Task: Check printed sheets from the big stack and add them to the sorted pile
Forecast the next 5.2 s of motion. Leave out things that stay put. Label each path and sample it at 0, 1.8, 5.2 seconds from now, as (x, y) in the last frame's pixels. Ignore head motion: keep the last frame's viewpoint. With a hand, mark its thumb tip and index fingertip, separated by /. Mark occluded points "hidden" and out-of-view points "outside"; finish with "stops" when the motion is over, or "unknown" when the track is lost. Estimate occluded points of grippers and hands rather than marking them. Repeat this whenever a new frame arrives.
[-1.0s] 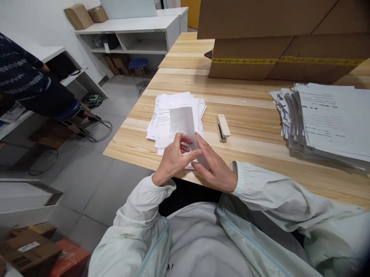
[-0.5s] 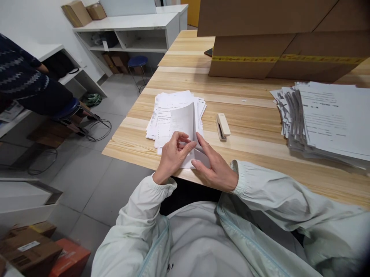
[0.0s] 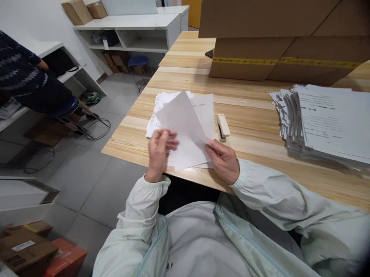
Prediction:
mostly blank white sheet: (184, 131) hidden (254, 172)
white sheet with printed paragraphs: (204, 115) (194, 160) hidden
left hand: (165, 131)/(167, 132) (173, 151)/(185, 146) (231, 171)/(237, 156)

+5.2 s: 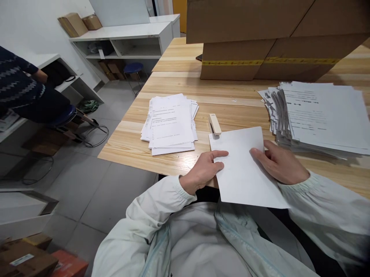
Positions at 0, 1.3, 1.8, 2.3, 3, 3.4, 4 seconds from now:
mostly blank white sheet: (246, 167) (228, 180) (268, 147) (314, 110) stops
printed letter sheet with bold lines: (171, 123) (171, 123) (171, 123) (171, 123) (190, 136) (185, 134) (189, 131)
left hand: (225, 168)/(230, 153) (208, 181)/(216, 173) (183, 142)/(191, 139) (180, 140)/(181, 132) (199, 157)/(192, 150) (202, 153)/(192, 146) (171, 144)/(171, 141)
right hand: (250, 150)/(255, 150) (268, 130)/(253, 133) unknown

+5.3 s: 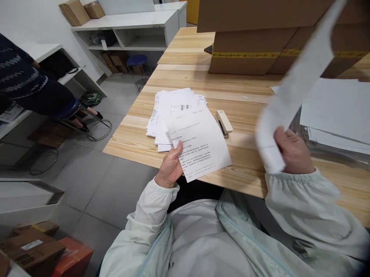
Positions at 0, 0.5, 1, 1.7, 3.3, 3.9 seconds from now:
printed letter sheet with bold lines: (298, 88) (216, 128) (249, 145) (269, 158) (255, 162) (253, 176)
left hand: (182, 140)/(190, 135) (196, 143)/(206, 136) (215, 148)/(221, 143) (218, 150)/(221, 140) (226, 157)/(234, 150) (224, 156)/(231, 148)
right hand: (273, 127)/(258, 129) (236, 148)/(241, 136) (245, 146)/(249, 140) (265, 152)/(255, 139) unknown

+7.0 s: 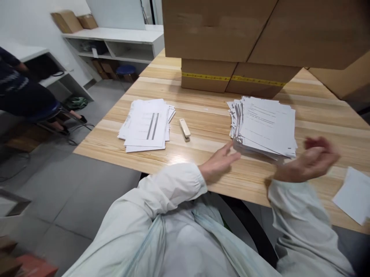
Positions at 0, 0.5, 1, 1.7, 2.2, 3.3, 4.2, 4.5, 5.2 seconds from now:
sheet with two dark stripes: (147, 125) (147, 125) (147, 125) (149, 123) (149, 121) (148, 121) (158, 130) (191, 133) (190, 130)
off-white printed sheet: hidden hidden hidden hidden hidden (155, 128) (161, 159) (177, 117) (171, 131)
left hand: (242, 153)/(241, 143) (147, 147)/(146, 136) (149, 146)/(148, 136) (140, 137)/(141, 135) (131, 142)/(144, 129) (138, 139)/(143, 138) (140, 160)/(146, 156) (146, 122)/(160, 122) (156, 121)/(167, 123)
right hand: (327, 150)/(313, 138) (163, 149)/(161, 145) (164, 145)/(162, 137) (169, 140)/(164, 136) (166, 142)/(161, 141) (163, 140)/(158, 139) (166, 142)/(168, 146) (189, 139)/(189, 136) unknown

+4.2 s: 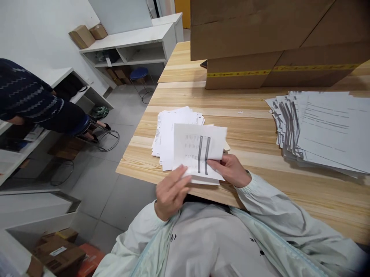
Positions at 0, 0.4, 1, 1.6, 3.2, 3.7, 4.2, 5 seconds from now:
sheet with two dark stripes: (199, 152) (242, 155) (243, 154) (245, 153) (257, 180) (260, 186) (258, 181) (260, 182)
off-white printed sheet: (205, 182) (220, 135) (211, 148) hidden hidden hidden hidden hidden
left hand: (184, 185)/(190, 179) (188, 145)/(198, 140) (194, 140)/(204, 138) (211, 156)/(225, 156) (238, 184)/(245, 174) (238, 187)/(245, 177) (239, 181)/(243, 170) (237, 190)/(250, 188)
right hand: (208, 162)/(207, 163) (237, 160)/(235, 155) unknown

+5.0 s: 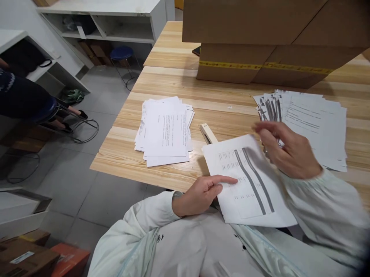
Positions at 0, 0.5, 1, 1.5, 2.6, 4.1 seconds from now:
sheet with two dark stripes: (247, 181) (276, 151) (303, 123) stops
sheet with sideways text block: (166, 131) (166, 131) (166, 131) (165, 127) (161, 125) (160, 126)
left hand: (224, 187)/(236, 184) (192, 155)/(199, 144) (169, 156)/(168, 144) (159, 145)/(162, 144) (173, 138)/(174, 140) (175, 145)/(173, 140)

